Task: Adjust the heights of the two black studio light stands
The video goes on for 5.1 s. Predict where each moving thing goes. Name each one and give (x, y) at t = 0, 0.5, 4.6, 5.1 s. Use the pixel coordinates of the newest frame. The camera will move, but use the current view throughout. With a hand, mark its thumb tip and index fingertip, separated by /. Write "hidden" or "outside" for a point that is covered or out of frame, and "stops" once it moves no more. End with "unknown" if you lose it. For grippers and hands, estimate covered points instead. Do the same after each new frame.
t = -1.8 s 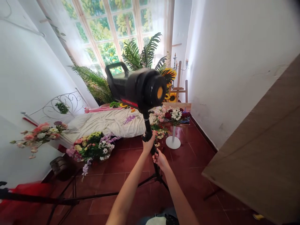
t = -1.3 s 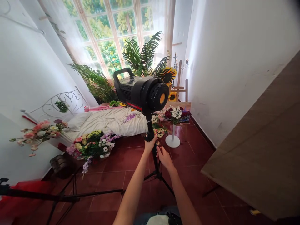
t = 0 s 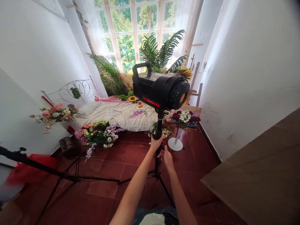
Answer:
black light stand with dome reflector lamp: (20, 157) (20, 157) outside outside
left hand: (164, 135)/(163, 134) (163, 134)/(161, 133) outside outside
right hand: (165, 147)/(162, 154) (161, 148)/(162, 151) outside outside

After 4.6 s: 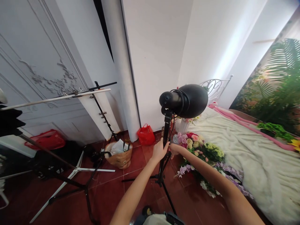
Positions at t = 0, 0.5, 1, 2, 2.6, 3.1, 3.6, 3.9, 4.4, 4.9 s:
black light stand with dome reflector lamp: (165, 144) (165, 145) (165, 147) (170, 112) (163, 144) (166, 128) stops
left hand: (168, 143)/(166, 141) (169, 143)/(166, 141) (162, 142)/(163, 139) (168, 151)/(167, 152) (166, 154)/(166, 152) (169, 147)/(168, 149) stops
right hand: (167, 154)/(170, 152) (173, 160)/(168, 151) (167, 163)/(173, 150) (158, 116)/(164, 116) (160, 148)/(161, 145) (160, 131)/(164, 128) (170, 146)/(170, 136) (172, 155)/(169, 151) (170, 149)/(169, 151) (172, 153)/(172, 150)

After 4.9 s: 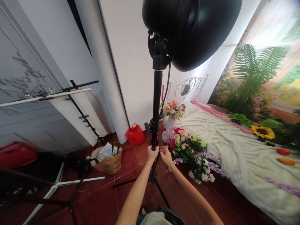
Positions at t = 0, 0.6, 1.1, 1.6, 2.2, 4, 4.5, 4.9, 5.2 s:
left hand: (158, 147)/(157, 150) (158, 147)/(157, 150) (158, 147)/(157, 150) (158, 147)/(157, 150) (158, 147)/(157, 151) (161, 148)/(160, 150) (166, 203)/(167, 206) outside unknown

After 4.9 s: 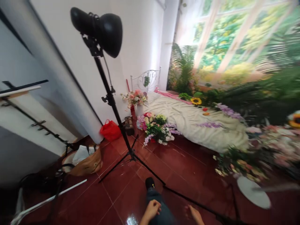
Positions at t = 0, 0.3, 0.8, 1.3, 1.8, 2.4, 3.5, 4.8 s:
black light stand with boxy LED studio light: (232, 220) (232, 220) (232, 220) outside outside outside outside outside
left hand: (160, 203)/(160, 206) (199, 210)/(198, 211) outside unknown

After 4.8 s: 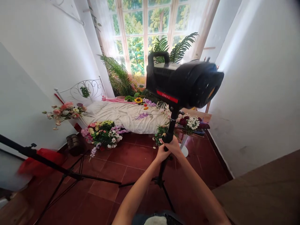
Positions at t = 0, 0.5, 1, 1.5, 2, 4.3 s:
black light stand with boxy LED studio light: (169, 137) (174, 113) (174, 114) (175, 113) stops
left hand: (172, 150)/(172, 148) (174, 143)/(172, 147) stops
right hand: (162, 141)/(165, 137) (165, 115)/(170, 107) (172, 154)/(173, 143) (174, 162)/(173, 155) (171, 163)/(173, 166) (172, 159)/(173, 162)

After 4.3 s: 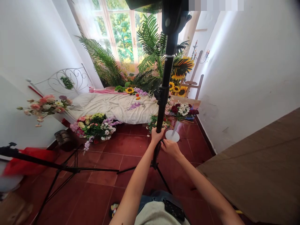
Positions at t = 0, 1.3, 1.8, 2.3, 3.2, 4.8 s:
black light stand with boxy LED studio light: (164, 97) (121, 162) hidden hidden hidden hidden
black light stand with dome reflector lamp: (11, 152) (11, 152) (11, 152) (11, 152) outside outside

